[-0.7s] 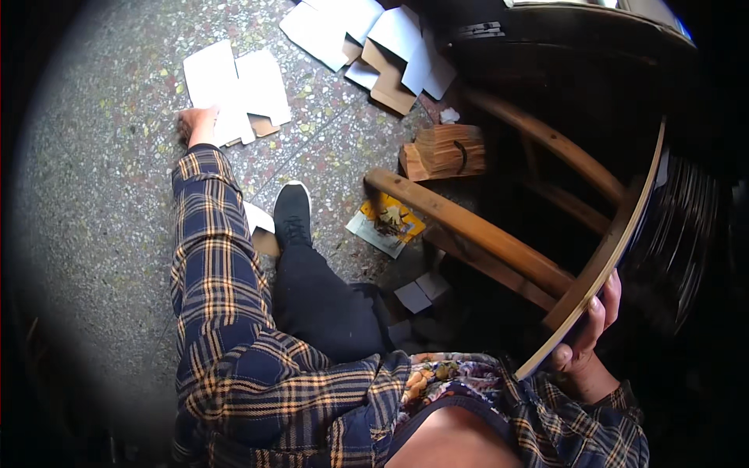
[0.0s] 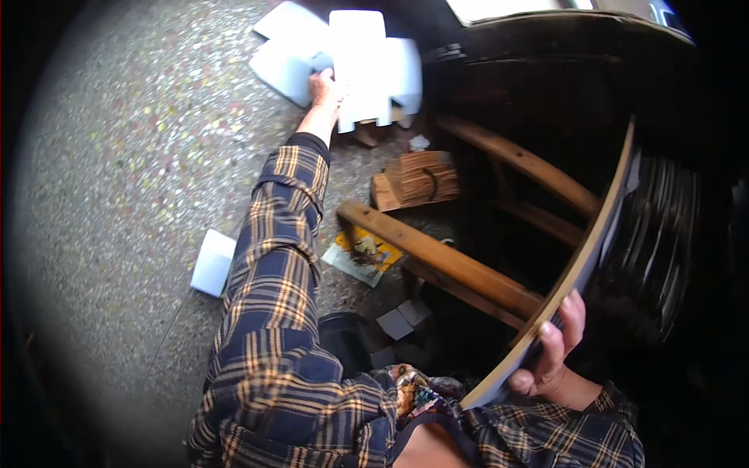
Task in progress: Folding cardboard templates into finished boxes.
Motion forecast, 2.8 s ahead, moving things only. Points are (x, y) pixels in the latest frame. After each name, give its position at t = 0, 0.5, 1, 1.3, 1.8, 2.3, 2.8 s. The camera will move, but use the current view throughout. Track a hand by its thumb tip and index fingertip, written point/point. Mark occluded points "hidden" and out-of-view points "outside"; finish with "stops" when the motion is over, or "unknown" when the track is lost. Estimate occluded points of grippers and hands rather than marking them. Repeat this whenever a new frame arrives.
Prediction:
white flat cardboard template: (369, 70) (396, 63) (321, 51) (327, 43) (389, 80) (380, 64) (383, 63)
pile of white and brown cardboard templates: (293, 56) (293, 56) (293, 56) (293, 56) (293, 56) (412, 64) (438, 81)
left hand: (351, 77)/(347, 75) (361, 67)/(356, 71) (314, 60)/(309, 67) (325, 49)/(324, 53) (382, 103)/(377, 113) (395, 77)/(387, 79) (386, 65)/(386, 71)

